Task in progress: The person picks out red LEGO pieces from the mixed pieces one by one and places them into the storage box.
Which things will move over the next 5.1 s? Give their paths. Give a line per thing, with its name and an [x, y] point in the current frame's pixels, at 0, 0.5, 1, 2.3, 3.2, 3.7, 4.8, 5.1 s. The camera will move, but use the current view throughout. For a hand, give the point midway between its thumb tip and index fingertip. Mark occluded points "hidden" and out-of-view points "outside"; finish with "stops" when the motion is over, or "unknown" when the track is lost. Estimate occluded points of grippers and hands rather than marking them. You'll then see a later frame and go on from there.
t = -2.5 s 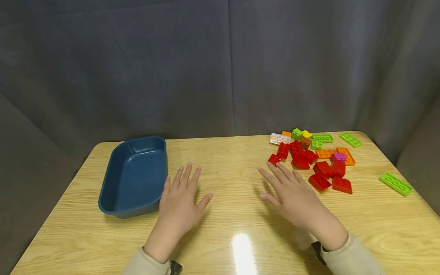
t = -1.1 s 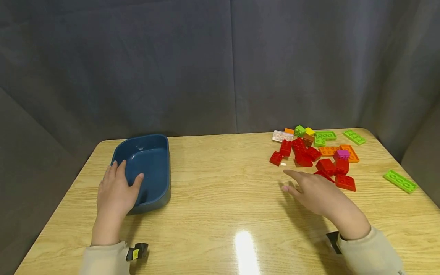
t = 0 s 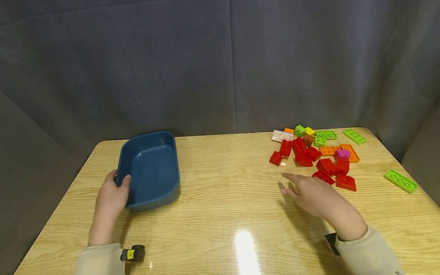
blue plastic storage box: [149, 170] [164, 165] [175, 163] [206, 168] [223, 171] stops
left hand: [128, 170] [142, 171] [154, 171] [183, 172] [199, 174] stops
right hand: [278, 181] [278, 182] [277, 181] [278, 181] [278, 182] [278, 178] [274, 163] [271, 158]

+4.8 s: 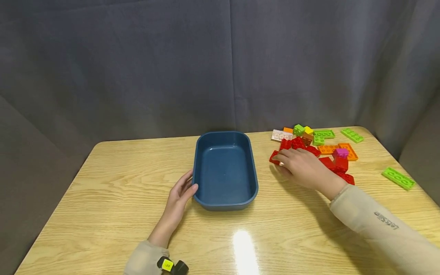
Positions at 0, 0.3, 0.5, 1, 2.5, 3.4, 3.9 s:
red curved LEGO brick: [274, 157] [274, 157] [274, 157] [273, 159] [272, 147] [249, 150] [235, 164]
right hand: [274, 163] [271, 157] [270, 157] [270, 157] [274, 149] [249, 149] [235, 161]

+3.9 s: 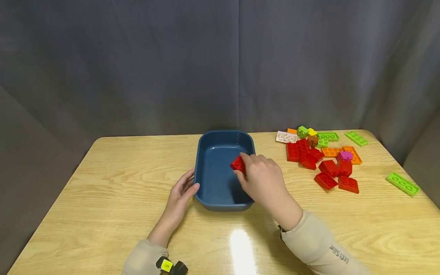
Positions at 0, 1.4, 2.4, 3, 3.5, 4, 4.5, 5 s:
red curved LEGO brick: [238, 164] [235, 196] stops
red LEGO brick: [329, 168] [329, 168] [329, 168] [329, 168] [329, 168] [329, 168] [323, 164] [321, 163]
right hand: [238, 161] [230, 178] [278, 147] [299, 146] [313, 153] [321, 161] [320, 168] [319, 166]

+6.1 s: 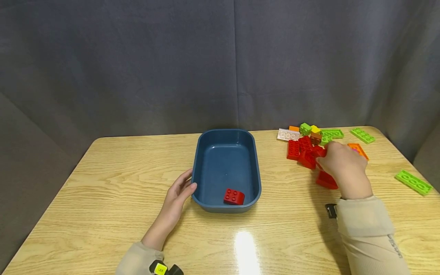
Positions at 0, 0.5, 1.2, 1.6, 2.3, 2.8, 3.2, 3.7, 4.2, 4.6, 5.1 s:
red LEGO brick: [320, 155] [310, 152] [291, 150] [281, 151] [262, 162] [254, 165] [250, 169] [244, 173] [239, 179] stops
right hand: [317, 157] [306, 151] [289, 146] [280, 150] [260, 161] [253, 164] [249, 167] [244, 171] [239, 176] stops

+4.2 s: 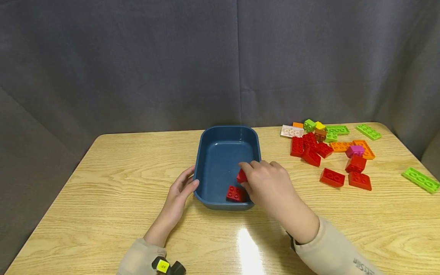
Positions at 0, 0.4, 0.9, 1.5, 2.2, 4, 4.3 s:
right hand: [242, 173] [239, 177] [240, 176] [249, 167] [272, 164] unknown

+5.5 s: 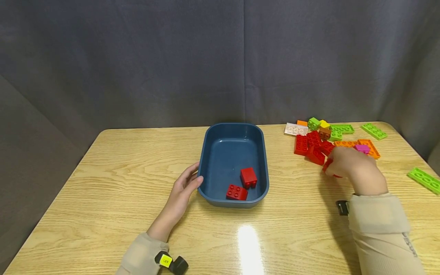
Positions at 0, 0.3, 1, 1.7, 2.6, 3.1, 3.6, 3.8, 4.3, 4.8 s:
red LEGO brick: [332, 169] [323, 155] [309, 151] [282, 156] [262, 159] [254, 163] [247, 173] [246, 175] [245, 177] [243, 178]
right hand: [326, 172] [316, 162] [299, 155] [276, 154] [256, 155] [247, 160] [241, 171] stops

